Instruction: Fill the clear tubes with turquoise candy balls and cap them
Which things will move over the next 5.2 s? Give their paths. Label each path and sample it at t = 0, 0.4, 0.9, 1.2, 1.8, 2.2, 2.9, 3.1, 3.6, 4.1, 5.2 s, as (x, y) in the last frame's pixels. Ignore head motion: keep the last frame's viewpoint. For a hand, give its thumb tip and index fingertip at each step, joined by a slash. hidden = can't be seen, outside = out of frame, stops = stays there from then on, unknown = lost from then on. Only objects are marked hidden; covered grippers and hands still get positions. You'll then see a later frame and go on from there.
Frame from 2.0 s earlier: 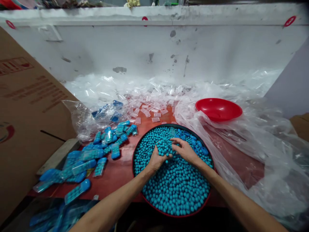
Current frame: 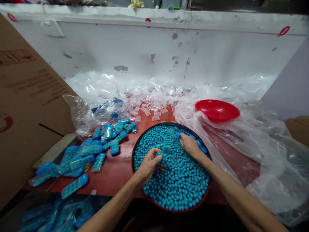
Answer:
clear candy tube: (159, 158) (161, 163) (161, 163) (164, 164) (164, 164) (164, 164) (163, 165) (164, 162) (166, 169) (129, 163) (108, 163)
blue tube cap: hidden (176, 148) (169, 153) (167, 157) (166, 157) (167, 158) (164, 159) (165, 157) (165, 160) (132, 154) (108, 156)
left hand: (162, 155)/(161, 153) (166, 162)/(165, 157) (166, 162)/(166, 155) (167, 162)/(166, 154) (166, 162)/(165, 152) (167, 164)/(166, 152) (167, 163)/(166, 156) (166, 162)/(164, 149) (169, 164)/(168, 158) (132, 157)/(132, 149) (163, 156)/(164, 152)
right hand: (180, 140)/(179, 138) (178, 154)/(179, 148) (176, 156)/(172, 150) (174, 160)/(169, 156) (172, 162)/(167, 158) (172, 161)/(169, 161) (175, 154)/(173, 143) (169, 162)/(167, 147) (161, 178)/(164, 154) (168, 156)/(168, 140) (168, 158)/(162, 151)

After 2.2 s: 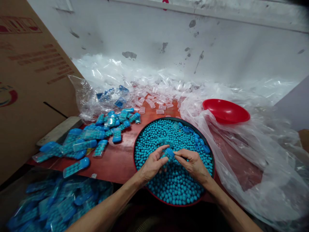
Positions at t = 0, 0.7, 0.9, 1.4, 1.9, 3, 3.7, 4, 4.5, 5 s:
clear candy tube: (167, 159) (165, 159) (167, 157) (168, 164) (132, 153) (110, 149) stops
clear candy tube: (169, 143) (169, 143) (169, 143) (169, 143) (169, 143) (166, 148) (166, 156) (166, 159) (165, 158) (153, 155)
blue tube cap: (169, 153) (167, 153) (168, 152) (168, 154) (135, 144) (110, 143) stops
blue tube cap: hidden hidden hidden hidden hidden hidden hidden (190, 145) (173, 153) (175, 150)
left hand: (170, 159)/(169, 147) (170, 157)/(169, 150) (169, 157)/(168, 143) (172, 159)/(172, 152) (135, 147)/(135, 139) (165, 150)/(167, 146) (171, 153)/(169, 150) (172, 157)/(170, 153) (170, 157)/(169, 151) (159, 152)/(157, 149)
right hand: (176, 157)/(172, 156) (179, 150)/(177, 139) (172, 157)/(172, 142) (162, 172)/(168, 149) (171, 151)/(173, 135) (170, 153)/(165, 145) (183, 163)/(183, 160) (192, 148)/(193, 146) (178, 163)/(174, 151) (181, 156)/(176, 156)

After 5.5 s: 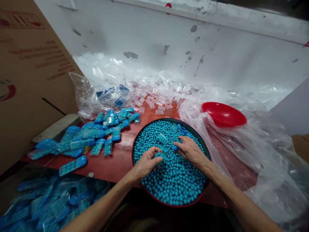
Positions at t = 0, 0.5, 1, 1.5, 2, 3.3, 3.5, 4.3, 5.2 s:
clear candy tube: (158, 159) (162, 158) (163, 164) (166, 163) (165, 170) (152, 173) (122, 155) (110, 150) (110, 150)
clear candy tube: hidden hidden hidden hidden hidden (160, 151) (162, 151) (165, 159) (167, 164)
blue tube cap: (175, 148) (165, 152) (166, 158) (166, 154) (164, 158) (152, 162) (125, 146) (110, 143) (110, 143)
left hand: (162, 159)/(161, 154) (166, 159)/(166, 149) (167, 162)/(166, 155) (168, 160)/(168, 148) (169, 162)/(169, 156) (156, 165)/(156, 160) (129, 149)/(129, 141) (164, 159)/(167, 155) (161, 171)/(164, 160)
right hand: (175, 150)/(172, 146) (171, 155)/(165, 149) (172, 166)/(166, 158) (161, 182)/(167, 149) (161, 174)/(167, 153) (148, 188)/(154, 157) (165, 160)/(162, 145) (171, 159)/(166, 157) (172, 170)/(171, 162)

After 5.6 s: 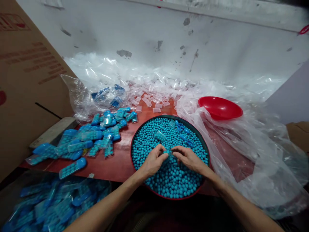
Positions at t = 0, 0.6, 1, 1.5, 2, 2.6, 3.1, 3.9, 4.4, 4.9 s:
clear candy tube: (168, 155) (162, 162) (162, 157) (164, 158) (164, 159) (163, 159) (162, 159) (162, 157) (165, 165) (141, 154)
blue tube cap: (184, 137) (184, 139) (171, 152) (167, 154) (165, 152) (165, 152) (164, 151) (164, 153) (164, 154) (142, 147)
left hand: (168, 155)/(167, 154) (167, 157)/(165, 158) (166, 156)/(166, 152) (168, 158)/(167, 153) (167, 163)/(166, 147) (167, 163)/(166, 147) (166, 163)/(165, 145) (168, 161)/(166, 149) (169, 157)/(170, 153) (144, 150)/(145, 144)
right hand: (172, 154)/(170, 155) (189, 144)/(189, 143) (177, 154)/(174, 149) (174, 155)/(166, 147) (171, 154)/(166, 149) (170, 154)/(166, 150) (169, 154)/(164, 150) (173, 150)/(170, 143) (161, 173)/(164, 149) (153, 163)/(154, 139)

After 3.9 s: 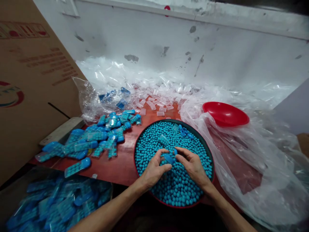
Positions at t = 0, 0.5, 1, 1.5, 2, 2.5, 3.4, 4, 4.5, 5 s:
clear candy tube: (166, 162) (169, 170) (145, 157) (113, 139) (120, 142) stops
clear candy tube: (164, 140) (164, 140) (164, 140) (161, 140) (161, 141) (168, 145) (164, 151) (161, 149) (161, 151) (172, 149)
blue tube cap: (168, 157) (169, 159) (147, 150) (130, 143) (117, 137) stops
blue tube cap: hidden hidden hidden hidden hidden (185, 132) (185, 132) (180, 139) (179, 140) (179, 141)
left hand: (172, 166)/(170, 153) (174, 162)/(174, 158) (149, 153)/(149, 147) (123, 135)/(122, 127) (158, 140)/(160, 135) (172, 147)/(171, 145) (168, 152)/(169, 153) (164, 147)/(164, 146) (165, 149)/(165, 147) (175, 149)/(176, 148)
right hand: (177, 155)/(174, 148) (164, 178)/(168, 153) (157, 167)/(158, 142) (164, 145)/(163, 138) (161, 149)/(161, 138) (168, 144)/(166, 140) (180, 141)/(181, 139) (185, 138)/(181, 138) (181, 144)/(179, 143) (179, 144)/(177, 138)

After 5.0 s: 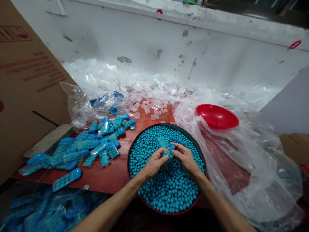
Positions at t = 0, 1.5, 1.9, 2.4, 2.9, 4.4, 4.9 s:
clear candy tube: (166, 157) (168, 163) (166, 166) (164, 165) (163, 164) (110, 143) (110, 143)
clear candy tube: (162, 142) (162, 142) (162, 142) (162, 142) (162, 142) (165, 163) (162, 164)
blue tube cap: (172, 149) (171, 156) (168, 161) (167, 159) (164, 156) (103, 138) (103, 138)
left hand: (169, 156)/(169, 155) (174, 173)/(170, 155) (170, 173)/(173, 159) (170, 165)/(169, 155) (168, 161)/(167, 154) (152, 182)/(156, 162) (163, 168)/(166, 160)
right hand: (172, 150)/(170, 145) (174, 156)/(169, 150) (172, 161)/(166, 157) (173, 164)/(167, 152) (161, 180)/(164, 150) (167, 158)/(165, 158) (164, 160)/(164, 163)

